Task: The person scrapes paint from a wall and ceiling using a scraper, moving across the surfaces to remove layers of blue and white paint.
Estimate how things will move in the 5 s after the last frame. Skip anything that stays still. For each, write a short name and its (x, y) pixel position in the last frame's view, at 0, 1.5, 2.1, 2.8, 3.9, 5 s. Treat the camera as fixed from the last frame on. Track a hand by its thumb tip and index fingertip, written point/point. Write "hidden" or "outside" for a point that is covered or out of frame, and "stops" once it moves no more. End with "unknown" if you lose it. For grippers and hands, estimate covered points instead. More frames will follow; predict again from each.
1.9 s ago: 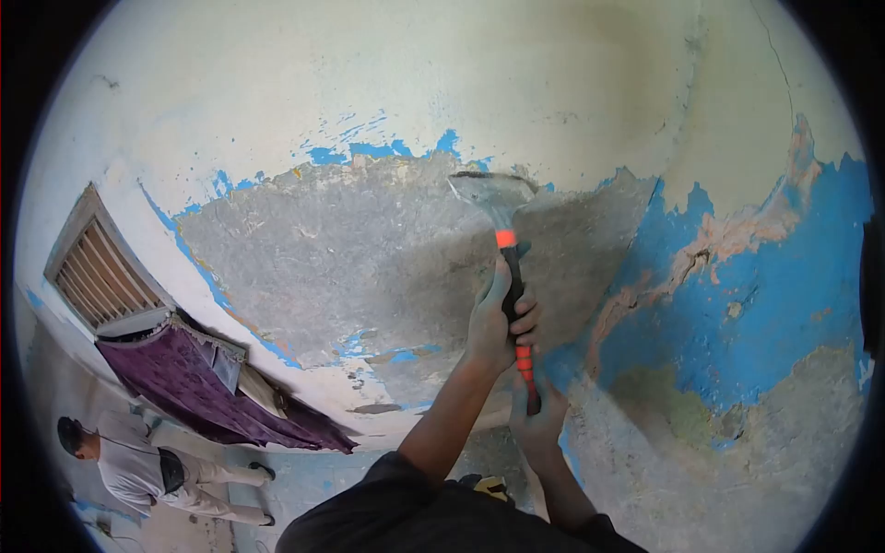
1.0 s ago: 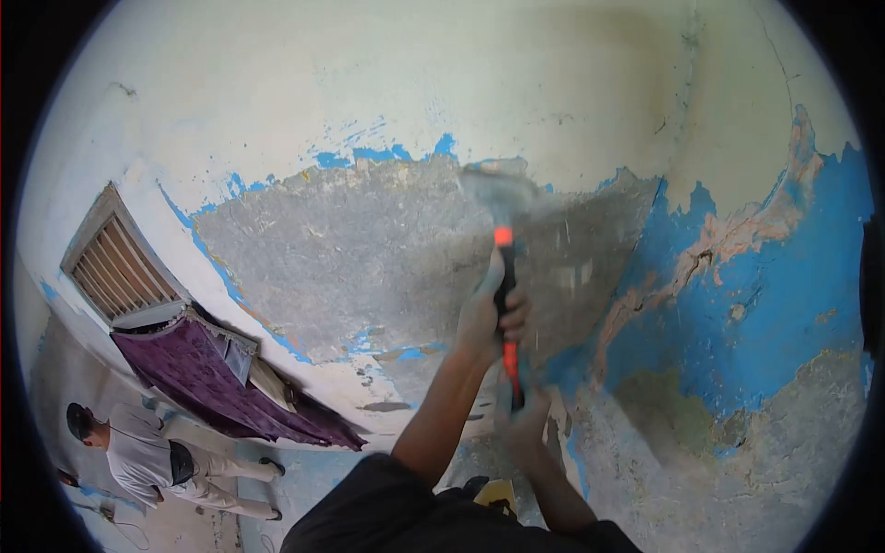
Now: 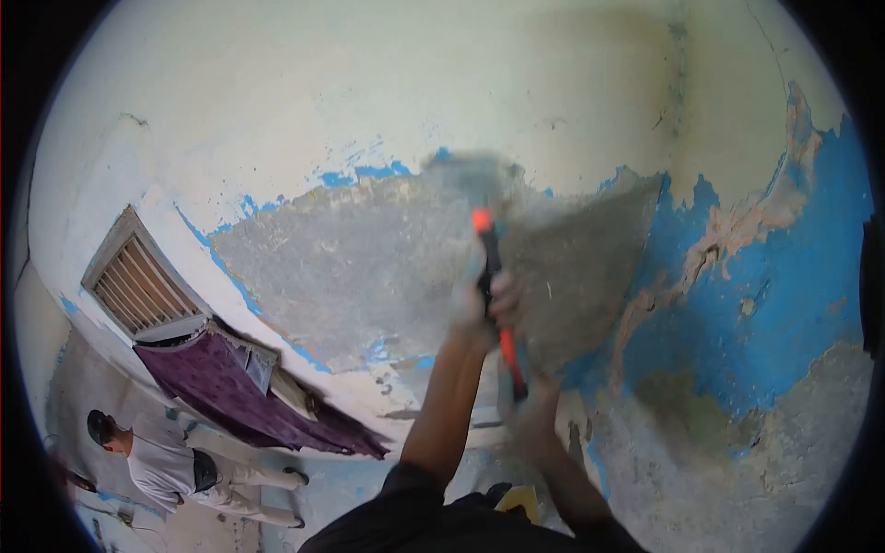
orange and black paint scraper: (491, 260) (487, 270) (480, 314) (462, 271) (501, 320) (527, 283)
left hand: (471, 253)/(506, 256) (467, 250)/(501, 247) (460, 295)/(489, 279) (432, 258)/(468, 242) (484, 306)/(514, 299) (516, 267)/(537, 264)
right hand: (507, 364)/(510, 350) (507, 377)/(517, 345) (501, 413)/(513, 382) (493, 393)/(504, 357) (509, 406)/(523, 385) (509, 385)/(529, 363)

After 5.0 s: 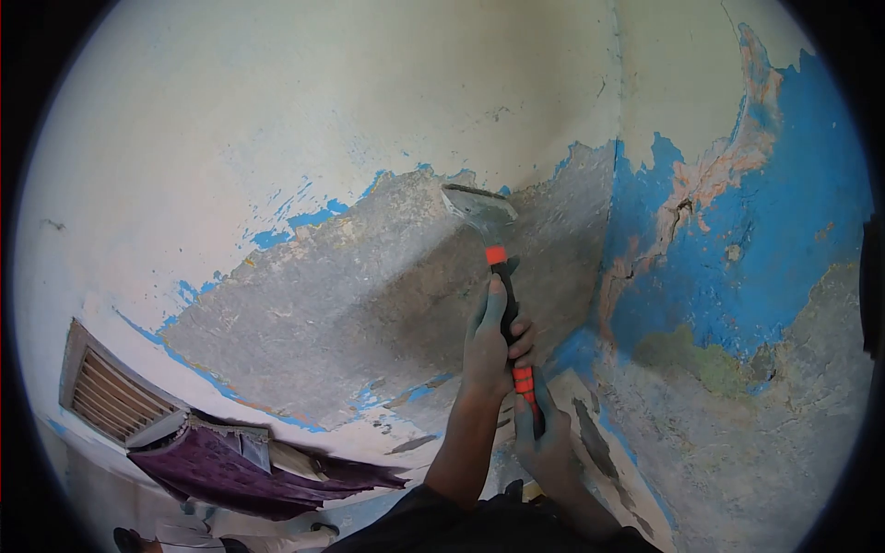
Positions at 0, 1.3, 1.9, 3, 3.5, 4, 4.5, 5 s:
orange and black paint scraper: (507, 294) (512, 256) (520, 308) (508, 305) (496, 313) (520, 291) (528, 266) (527, 282)
left hand: (493, 283)/(513, 271) (493, 238)/(519, 241) (505, 288)/(532, 308) (491, 282)/(525, 283) (472, 288)/(516, 298) (491, 269)/(531, 289) (504, 249)/(542, 271) (500, 260)/(539, 280)
right hand: (519, 403)/(531, 373) (523, 369)/(529, 344) (535, 394)/(525, 386) (510, 394)/(506, 420) (507, 398)/(505, 419) (552, 387)/(565, 354) (565, 350)/(574, 319) (564, 361)/(574, 330)

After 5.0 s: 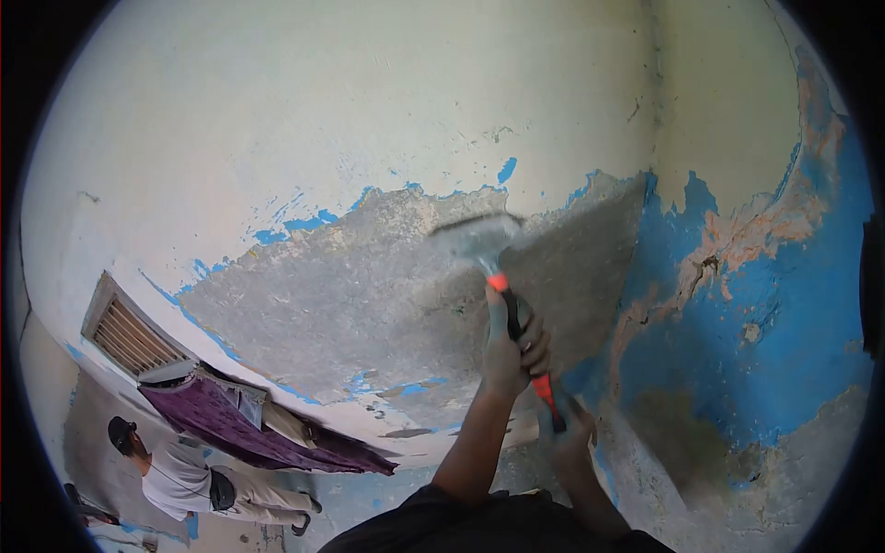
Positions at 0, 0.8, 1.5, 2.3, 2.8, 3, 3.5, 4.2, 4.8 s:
orange and black paint scraper: (513, 315) (508, 298) (497, 282) (482, 284) (473, 304) (477, 295) (481, 333) (472, 335) (443, 318)
left hand: (484, 290)/(522, 318) (476, 273)/(518, 308) (458, 253)/(507, 284) (438, 252)/(489, 286) (432, 272)/(485, 307) (438, 262)/(484, 299) (450, 307)/(489, 339) (470, 350)/(492, 372) (442, 414)/(431, 378)
right hand: (540, 401)/(555, 374) (537, 404)/(554, 369) (534, 392)/(550, 353) (533, 411)/(535, 385) (517, 414)/(530, 380) (509, 413)/(522, 385) (508, 419)/(519, 396) (536, 349)/(507, 338) (434, 290)/(427, 310)

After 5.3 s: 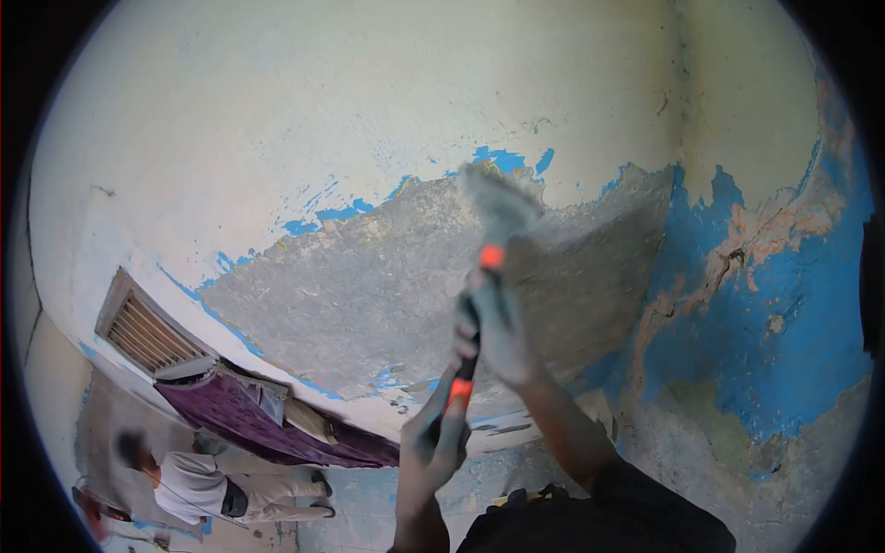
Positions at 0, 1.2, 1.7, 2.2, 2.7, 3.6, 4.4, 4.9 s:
orange and black paint scraper: (480, 301) (506, 292) (508, 295) (491, 307) (472, 303) (499, 305) (538, 307) (537, 330)
left hand: (460, 398)/(452, 363) (473, 401)/(467, 361) (470, 400)/(468, 355) (449, 415)/(447, 373) (418, 409)/(423, 372) (456, 405)/(454, 369) (492, 386)/(503, 370) (519, 401)/(543, 427)
right hand: (477, 271)/(469, 294) (512, 251)/(497, 276) (511, 262)/(496, 286) (500, 266)/(487, 288) (475, 259)/(462, 282) (508, 253)/(491, 279) (555, 268)/(534, 287) (549, 288)/(525, 311)

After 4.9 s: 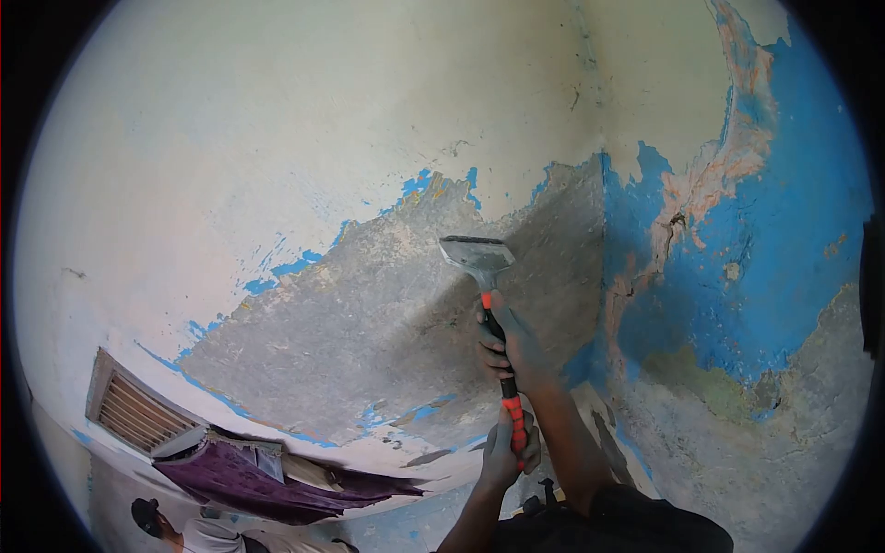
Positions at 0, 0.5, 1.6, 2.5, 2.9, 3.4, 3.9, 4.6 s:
orange and black paint scraper: (498, 339) (513, 332) (517, 333) (517, 267) (525, 336) (526, 311) (521, 333) (525, 344)
left hand: (498, 408)/(528, 427) (518, 402)/(542, 426) (517, 401)/(540, 426) (512, 349)/(538, 380) (529, 405)/(545, 390) (537, 391)/(523, 366) (531, 399)/(521, 376) (523, 418)/(518, 390)
right hand: (498, 297)/(482, 324) (509, 291)/(502, 322) (510, 287)/(506, 323) (506, 210)/(504, 252) (514, 286)/(517, 321) (512, 257)/(512, 295) (505, 279)/(504, 315) (522, 278)/(509, 312)

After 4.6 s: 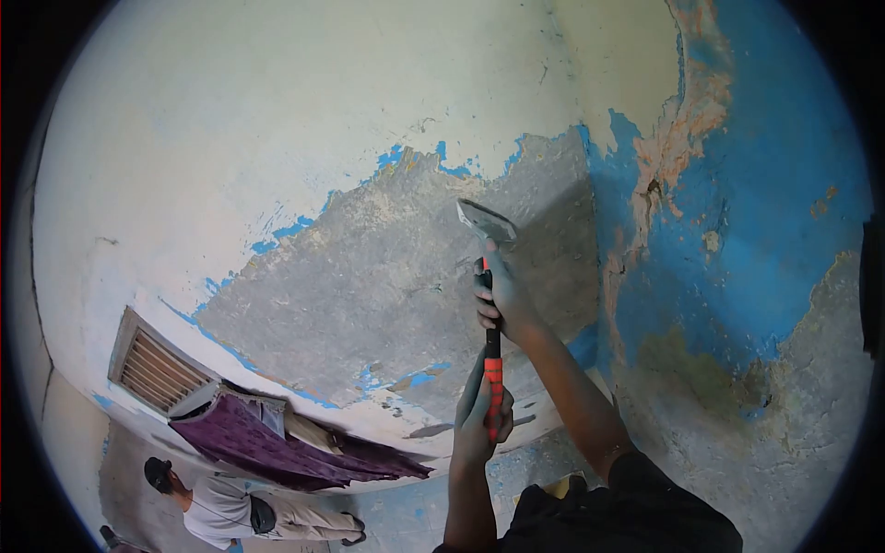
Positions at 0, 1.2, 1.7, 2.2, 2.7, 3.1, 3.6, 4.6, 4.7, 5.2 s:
orange and black paint scraper: (492, 307) (493, 264) (490, 278) (491, 284) (453, 317) (440, 312) (448, 293) (496, 289) (493, 299) (503, 289)
left hand: (484, 378)/(488, 353) (474, 349)/(479, 328) (477, 357)/(482, 338) (473, 359)/(484, 344) (443, 392)/(472, 392) (428, 387)/(459, 405) (435, 364)/(463, 384) (485, 361)/(511, 375) (482, 369)/(508, 384) (480, 359)/(509, 375)
right hand: (491, 242)/(479, 276) (496, 205)/(486, 237) (486, 222)/(480, 254) (493, 228)/(485, 257) (457, 303)/(442, 321) (439, 291)/(428, 319) (452, 266)/(438, 297) (495, 261)/(486, 295) (493, 270)/(484, 303) (498, 264)/(492, 295)

